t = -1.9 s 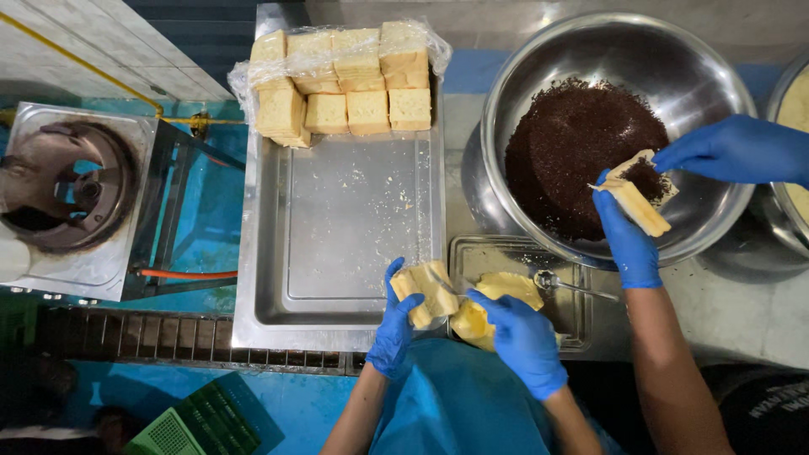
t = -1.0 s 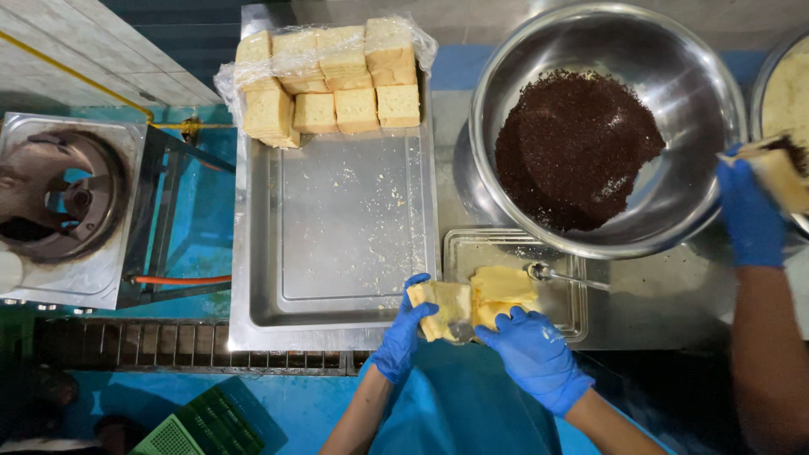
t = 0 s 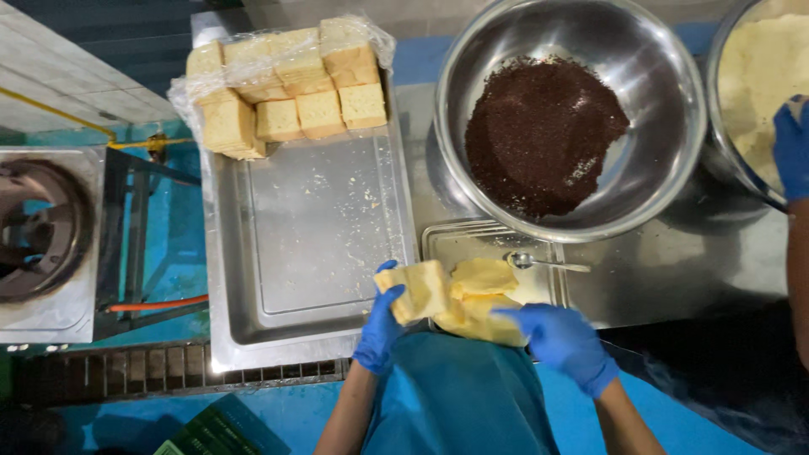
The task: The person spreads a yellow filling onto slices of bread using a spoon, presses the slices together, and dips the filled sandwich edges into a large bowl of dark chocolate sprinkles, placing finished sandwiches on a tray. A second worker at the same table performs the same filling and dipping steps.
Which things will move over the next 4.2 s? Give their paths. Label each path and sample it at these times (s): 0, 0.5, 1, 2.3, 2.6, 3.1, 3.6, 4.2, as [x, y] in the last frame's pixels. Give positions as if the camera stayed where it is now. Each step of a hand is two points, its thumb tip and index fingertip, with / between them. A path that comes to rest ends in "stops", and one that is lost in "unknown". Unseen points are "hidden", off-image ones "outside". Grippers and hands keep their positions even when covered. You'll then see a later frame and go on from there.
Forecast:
split thick bread slice: [415, 291] [399, 288] [395, 284] [401, 283] [394, 286] [397, 287] [396, 286] [411, 280]
metal spreading spoon: [485, 312] [510, 284] [470, 286] [407, 309] [413, 310] [427, 317] [426, 321] [432, 294]
left hand: [400, 291]/[393, 266] [389, 298]/[376, 265] [382, 295]/[371, 265] [374, 287]/[377, 263] [366, 288]/[372, 263] [367, 290]/[373, 263] [365, 293]/[373, 267] [378, 287]/[394, 263]
right hand: [530, 325]/[499, 308] [543, 307]/[529, 287] [504, 311]/[486, 293] [455, 335]/[425, 305] [463, 339]/[428, 309] [478, 353]/[437, 314] [476, 344]/[441, 318] [483, 330]/[451, 298]

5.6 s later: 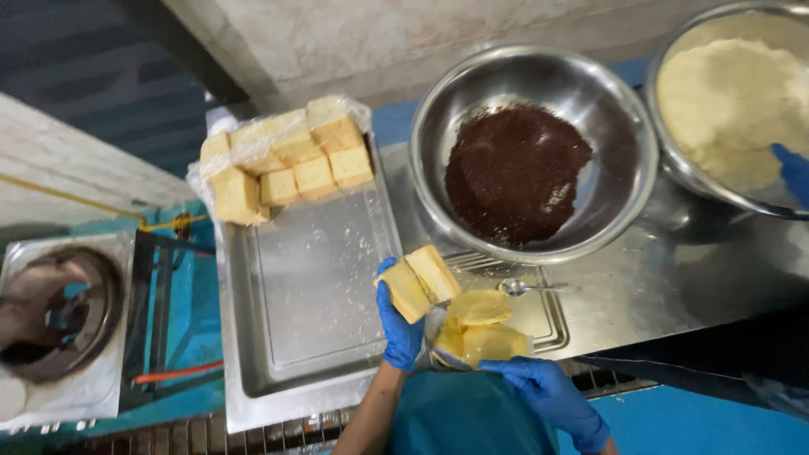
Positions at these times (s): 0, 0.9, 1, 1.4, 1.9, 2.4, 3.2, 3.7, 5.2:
split thick bread slice: [417, 282] [636, 266] [639, 268] [657, 273] [429, 206] stops
split thick bread slice: [235, 196] [235, 196] [235, 196] [235, 196] [235, 196] [234, 192] [332, 277] [407, 317] [383, 330]
metal spreading spoon: [463, 365] hidden hidden hidden [479, 318] [459, 303] [433, 284] [411, 284] [489, 301]
left hand: [383, 283]/[393, 263] [530, 237]/[545, 231] [539, 238]/[554, 235] [577, 247]/[576, 233] [493, 210]/[481, 187] [237, 191]/[185, 181] [311, 282]/[318, 265] [391, 324]/[381, 295] [350, 327]/[354, 310]
right hand: [507, 378]/[484, 362] [508, 331]/[509, 325] [530, 321]/[529, 314] [558, 277]/[556, 246] [613, 230]/[594, 203] [563, 198]/[524, 183] [557, 206]/[505, 200] [565, 178]/[519, 171] [487, 295]/[480, 264]

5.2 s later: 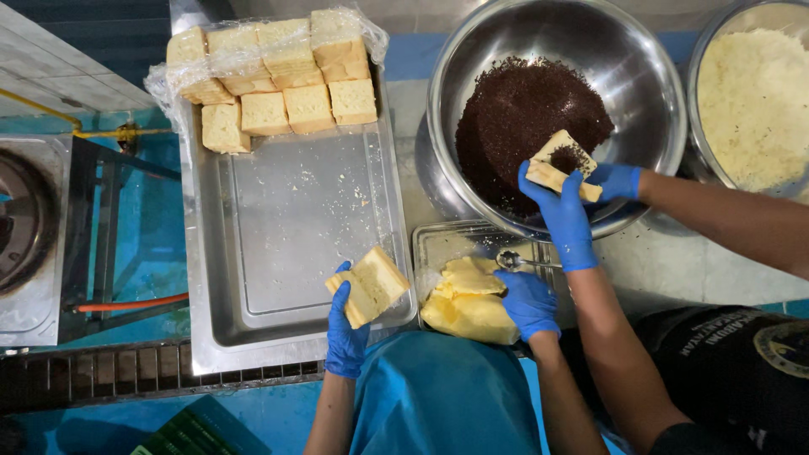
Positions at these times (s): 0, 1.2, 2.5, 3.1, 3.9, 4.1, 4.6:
split thick bread slice: [369, 287] [398, 288] [409, 287] [383, 281] [392, 275] [384, 272] [382, 273]
metal spreading spoon: [496, 274] [425, 315] [440, 325] [485, 281] [409, 278] [396, 310] [418, 314]
left hand: [344, 286]/[347, 267] [382, 282]/[375, 264] [393, 277]/[394, 262] [359, 277]/[361, 255] [354, 279]/[368, 259] [341, 280]/[360, 254] [339, 276]/[357, 253]
right hand: [494, 268]/[491, 235] [472, 327]/[438, 306] [481, 338]/[453, 322] [523, 302]/[504, 283] [454, 318]/[426, 291] [454, 337]/[421, 311] [471, 338]/[435, 308]

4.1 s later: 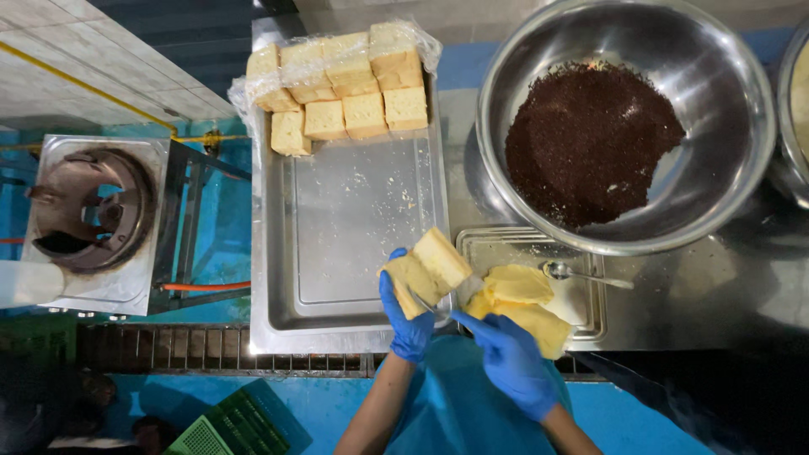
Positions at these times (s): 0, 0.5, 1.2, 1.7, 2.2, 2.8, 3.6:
metal spreading spoon: [432, 307] [454, 313] [542, 287] [473, 288] [450, 285] [449, 316] [461, 313]
right hand: [489, 340]/[456, 310] [506, 342]/[471, 309] [568, 305]/[554, 287] [514, 316]/[494, 294] [503, 329]/[468, 296] [495, 334]/[463, 305] [506, 338]/[476, 310]

